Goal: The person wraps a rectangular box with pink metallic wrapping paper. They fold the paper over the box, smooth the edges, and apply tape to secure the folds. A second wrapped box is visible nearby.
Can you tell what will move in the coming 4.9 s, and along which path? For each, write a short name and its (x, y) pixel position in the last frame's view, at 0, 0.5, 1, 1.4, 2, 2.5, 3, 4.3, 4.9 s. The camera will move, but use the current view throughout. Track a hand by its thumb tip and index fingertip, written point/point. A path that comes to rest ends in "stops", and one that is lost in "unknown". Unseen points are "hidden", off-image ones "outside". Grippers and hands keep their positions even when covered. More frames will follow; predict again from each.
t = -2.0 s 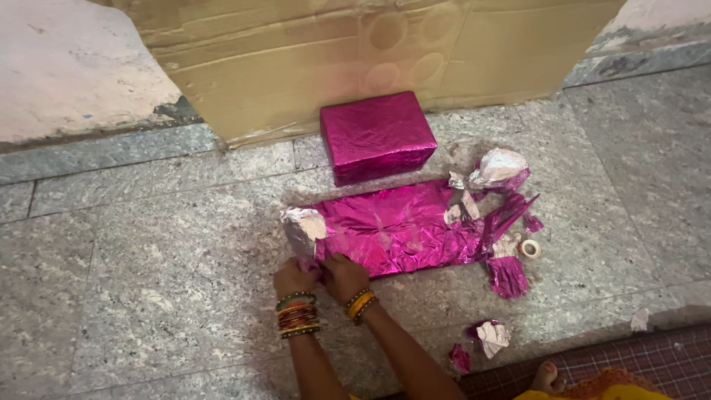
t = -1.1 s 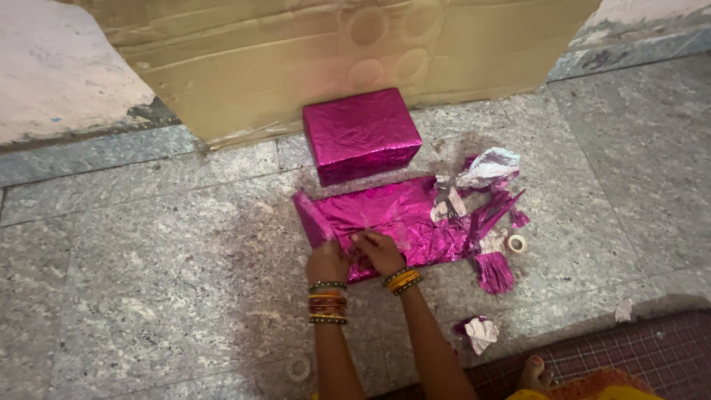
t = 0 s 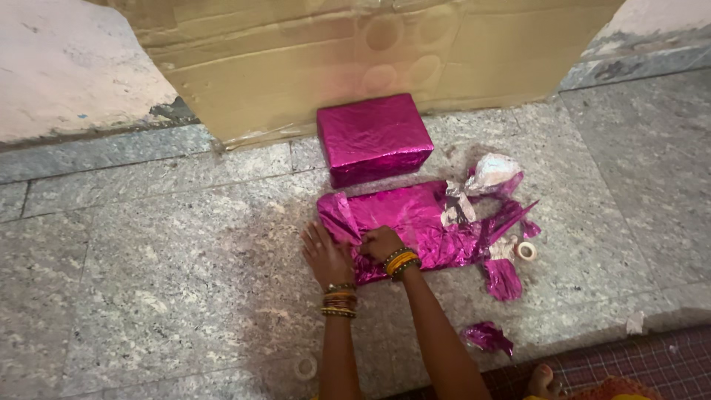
left hand: (345, 235)/(315, 221) (356, 242)/(329, 226) (358, 237)/(329, 223) (359, 240)/(340, 221) (363, 245)/(356, 226) (368, 249)/(362, 226) (371, 248)/(363, 228) (354, 238)/(343, 214) (357, 240)/(350, 217)
right hand: (361, 248)/(361, 250) (321, 207)/(318, 196) (328, 197)/(332, 199) (331, 198)/(349, 196) (343, 198)/(355, 193) (358, 187)/(360, 184) (349, 222)/(339, 203) (366, 266)/(342, 206) (365, 214)/(357, 200)

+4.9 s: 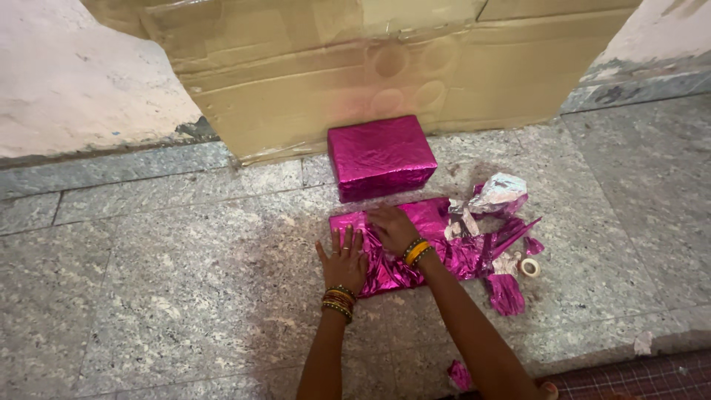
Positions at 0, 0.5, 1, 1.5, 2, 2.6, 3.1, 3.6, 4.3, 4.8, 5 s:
right hand: (373, 229)/(365, 215) (368, 244)/(362, 223) (359, 217)/(353, 206) (361, 204)/(359, 203) (360, 212)/(361, 206) (366, 217)/(364, 203) (367, 259)/(365, 252) (370, 226)/(371, 224) (365, 219)/(373, 217) (369, 218)/(376, 212) (368, 217)/(366, 217)

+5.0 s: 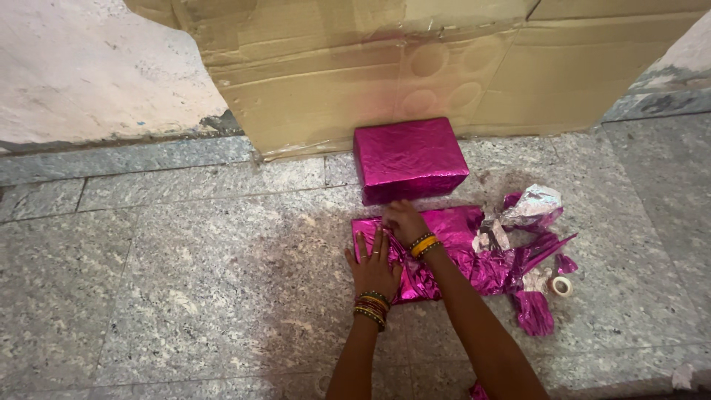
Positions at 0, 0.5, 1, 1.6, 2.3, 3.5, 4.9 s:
left hand: (398, 264)/(383, 234) (398, 264)/(383, 232) (400, 265)/(388, 243) (379, 259)/(375, 235) (391, 277)/(396, 258) (396, 284)/(379, 260) (392, 284)/(379, 260)
right hand: (389, 222)/(387, 222) (390, 230)/(380, 225) (395, 231)/(378, 219) (406, 282)/(405, 276) (396, 278)/(403, 269) (388, 345)/(376, 337) (423, 291)/(420, 291)

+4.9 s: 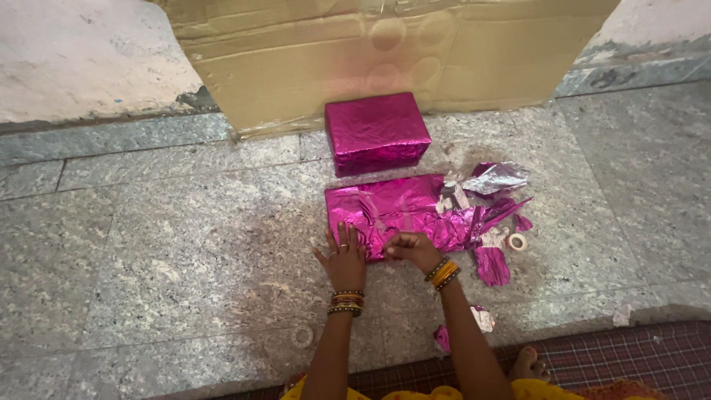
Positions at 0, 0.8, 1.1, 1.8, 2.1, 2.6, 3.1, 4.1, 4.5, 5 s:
flat box in pink metallic wrapping paper: (396, 218) (397, 217) (396, 217) (397, 216) (396, 216) (396, 216) (401, 213) (358, 247) (355, 246) (353, 249)
left hand: (364, 246)/(351, 225) (367, 251)/(361, 230) (368, 251)/(359, 228) (369, 251)/(366, 232) (370, 254)/(366, 233) (371, 246)/(360, 221) (387, 185)/(378, 170) (377, 193)/(358, 183) (382, 189)/(357, 181) (377, 192)/(366, 188)
right hand: (390, 248)/(388, 249) (375, 240)/(379, 231) (375, 243)/(379, 233) (374, 244)/(385, 236) (378, 241)/(389, 235) (441, 221)/(444, 224) (444, 240)/(440, 250) (416, 221)/(439, 218) (415, 216)/(432, 208) (415, 213)/(427, 217)

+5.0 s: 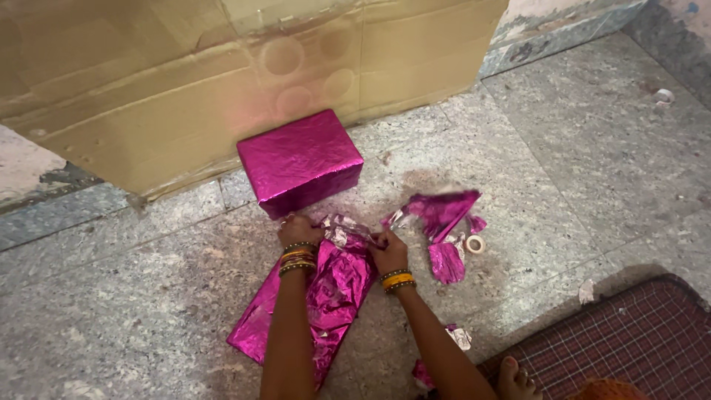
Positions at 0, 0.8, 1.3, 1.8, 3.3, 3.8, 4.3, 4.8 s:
flat box in pink metallic wrapping paper: (310, 301) (307, 305) (307, 301) (311, 298) (304, 304) (305, 308) (317, 244) (311, 245)
left hand: (323, 228)/(311, 226) (329, 237)/(336, 228) (354, 251)/(352, 251) (364, 255)/(357, 253) (307, 230)/(299, 229) (325, 244)/(304, 228) (288, 233)/(249, 215) (255, 242)/(240, 240)
right hand: (368, 244)/(382, 246) (365, 251)/(365, 241) (370, 238)/(377, 233) (370, 236)/(381, 230) (361, 277)/(363, 264) (369, 280)/(382, 270) (375, 222)/(388, 198) (354, 229)/(360, 208)

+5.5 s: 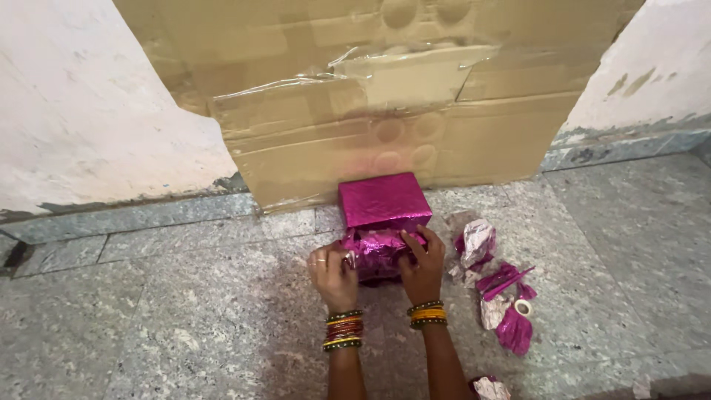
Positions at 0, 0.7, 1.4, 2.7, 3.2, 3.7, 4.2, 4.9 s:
left hand: (345, 249)/(341, 257) (317, 256)/(311, 238) (347, 253)/(349, 242) (346, 244)/(352, 222) (362, 246)/(359, 233) (361, 242)/(352, 240) (369, 245)/(354, 241) (372, 257)/(303, 227)
right hand: (404, 257)/(404, 232) (401, 255)/(403, 229) (401, 255)/(403, 229) (400, 251)/(396, 226) (390, 258)/(387, 236) (392, 261)/(382, 253) (399, 259)/(385, 258) (396, 260)/(387, 258)

